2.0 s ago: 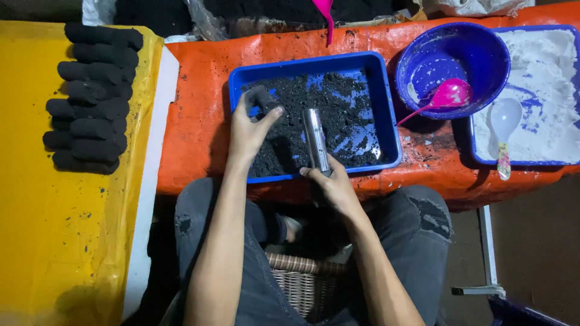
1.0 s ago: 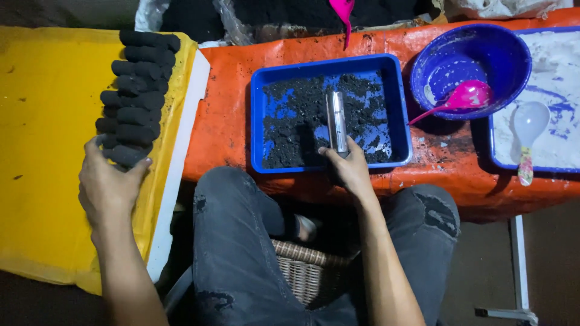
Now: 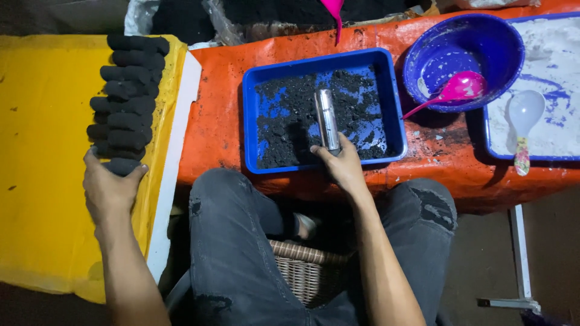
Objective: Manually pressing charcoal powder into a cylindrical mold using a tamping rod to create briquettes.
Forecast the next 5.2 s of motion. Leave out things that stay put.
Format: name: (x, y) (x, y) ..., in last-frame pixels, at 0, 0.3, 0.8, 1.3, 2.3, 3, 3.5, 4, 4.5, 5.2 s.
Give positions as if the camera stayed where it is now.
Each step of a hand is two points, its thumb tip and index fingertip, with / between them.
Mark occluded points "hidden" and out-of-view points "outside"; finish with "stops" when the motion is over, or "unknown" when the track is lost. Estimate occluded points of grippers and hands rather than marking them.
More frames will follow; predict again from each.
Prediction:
metal tube mold: (327, 120) (328, 121) (308, 132) (275, 119) (274, 121) (276, 102) (298, 105) (309, 119) (257, 95) (266, 96)
dark tamping rod: hidden hidden hidden (299, 146) (290, 147) (360, 113) (327, 85) stops
left hand: (144, 165)/(95, 152) (127, 141)/(67, 130) (305, 109)/(294, 98) (266, 99)/(258, 95) (257, 99)/(260, 103) (286, 96)/(276, 84) (274, 96)/(278, 100) (309, 141)/(318, 100) (273, 100)/(262, 101) (284, 98)/(273, 104)
right hand: (313, 148)/(323, 134) (315, 148)/(323, 134) (294, 158)/(310, 143) (306, 171)/(322, 148) (305, 182)/(314, 166) (365, 139)/(382, 131) (310, 115)/(323, 95) (304, 131)/(309, 124) (291, 136)/(305, 114) (264, 158)/(277, 161)

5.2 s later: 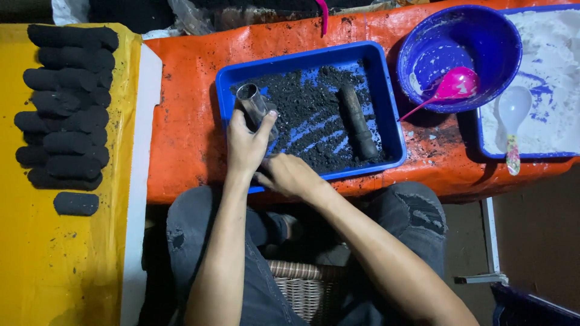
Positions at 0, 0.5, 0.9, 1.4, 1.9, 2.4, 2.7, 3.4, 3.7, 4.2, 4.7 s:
metal tube mold: (256, 107) (298, 123) (321, 131) (303, 126) (301, 134) (294, 128) (293, 126) (300, 128) (295, 130) (286, 129) (295, 126)
left hand: (278, 110)/(263, 114) (315, 136)/(300, 121) (319, 148)/(311, 120) (307, 148)/(304, 123) (311, 144)/(298, 123) (303, 144)/(295, 120) (302, 143)/(293, 118) (307, 140)/(296, 122) (304, 139)/(298, 117) (298, 141)/(294, 130) (305, 142)/(291, 130)
right hand: (255, 176)/(269, 177) (355, 77)/(337, 85) (334, 67)/(338, 73) (295, 115)/(292, 109) (318, 128)/(316, 105) (278, 178)/(284, 164) (266, 182)/(273, 171) (338, 74)/(322, 79) (312, 77)/(306, 90) (278, 113)/(274, 114) (314, 136)/(312, 127)

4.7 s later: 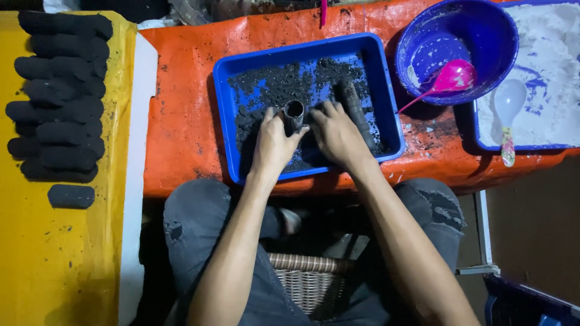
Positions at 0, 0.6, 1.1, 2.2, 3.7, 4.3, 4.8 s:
left hand: (304, 133)/(290, 121) (302, 132)/(289, 122) (303, 132)/(290, 122) (301, 137)/(293, 120) (305, 133)/(291, 125) (304, 128)/(288, 125) (303, 131)/(287, 132)
right hand: (312, 127)/(310, 118) (292, 165)/(301, 149) (258, 176)/(265, 166) (343, 52)/(327, 70) (431, 151)/(408, 143) (310, 159)/(310, 146) (265, 174)/(266, 161)

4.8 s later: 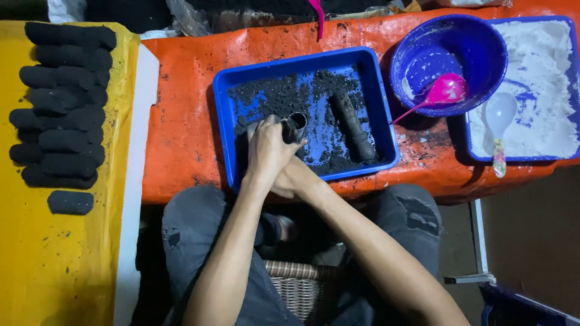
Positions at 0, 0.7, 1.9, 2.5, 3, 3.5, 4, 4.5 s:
metal tube mold: (295, 128) (291, 126) (291, 130) (297, 131) (287, 136) (292, 130) (294, 130) (286, 137)
dark tamping rod: (353, 127) (353, 127) (353, 127) (353, 127) (353, 127) (347, 119) (333, 110) (287, 138)
left hand: (301, 140)/(286, 141) (304, 139)/(286, 138) (288, 151)/(289, 138) (292, 149)/(286, 131) (294, 145)/(287, 125) (302, 145)/(289, 134) (301, 145)/(287, 130) (299, 144)/(287, 150)
right hand: (264, 181)/(265, 168) (260, 188)/(269, 181) (290, 102)/(283, 102) (301, 148)/(298, 134) (294, 148)/(302, 134) (353, 140)/(361, 118) (354, 131)/(357, 101) (323, 140)/(309, 112)

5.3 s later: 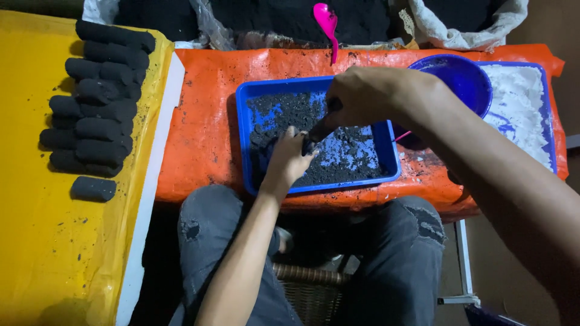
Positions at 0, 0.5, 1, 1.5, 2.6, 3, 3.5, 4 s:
dark tamping rod: (324, 126) (317, 126) (311, 131) (316, 126) (311, 129) (309, 130) (307, 133) (306, 136)
left hand: (315, 149)/(307, 142) (315, 150)/(307, 142) (312, 151)/(302, 146) (311, 156)/(302, 147) (284, 179)/(277, 172) (289, 182)/(277, 167) (289, 181)/(276, 165) (286, 177)/(275, 161)
right hand: (327, 122)/(337, 118) (323, 133)/(323, 117) (304, 122)/(322, 118) (315, 111)/(343, 106) (304, 125)/(321, 111) (301, 115)/(317, 106) (304, 133)/(313, 119) (306, 112)/(317, 109)

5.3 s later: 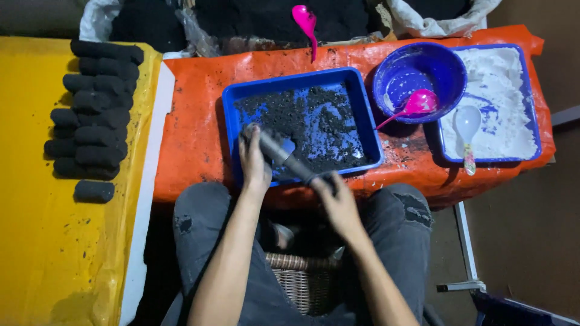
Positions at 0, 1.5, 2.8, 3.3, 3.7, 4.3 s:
metal tube mold: (266, 145) (281, 163) (285, 161) (285, 161) stops
dark tamping rod: (304, 171) (294, 194) (294, 192) stops
short charcoal briquette: hidden (270, 129) (272, 122) (274, 122) (277, 120) (278, 118)
left hand: (258, 124)/(249, 121) (292, 143)/(286, 149) (296, 142)/(290, 149) (298, 143)/(292, 151) (301, 144)/(294, 152) (304, 144)/(297, 152)
right hand: (317, 182)/(318, 182) (287, 193)/(290, 212) (279, 201)/(285, 204) (279, 199)/(282, 200) stops

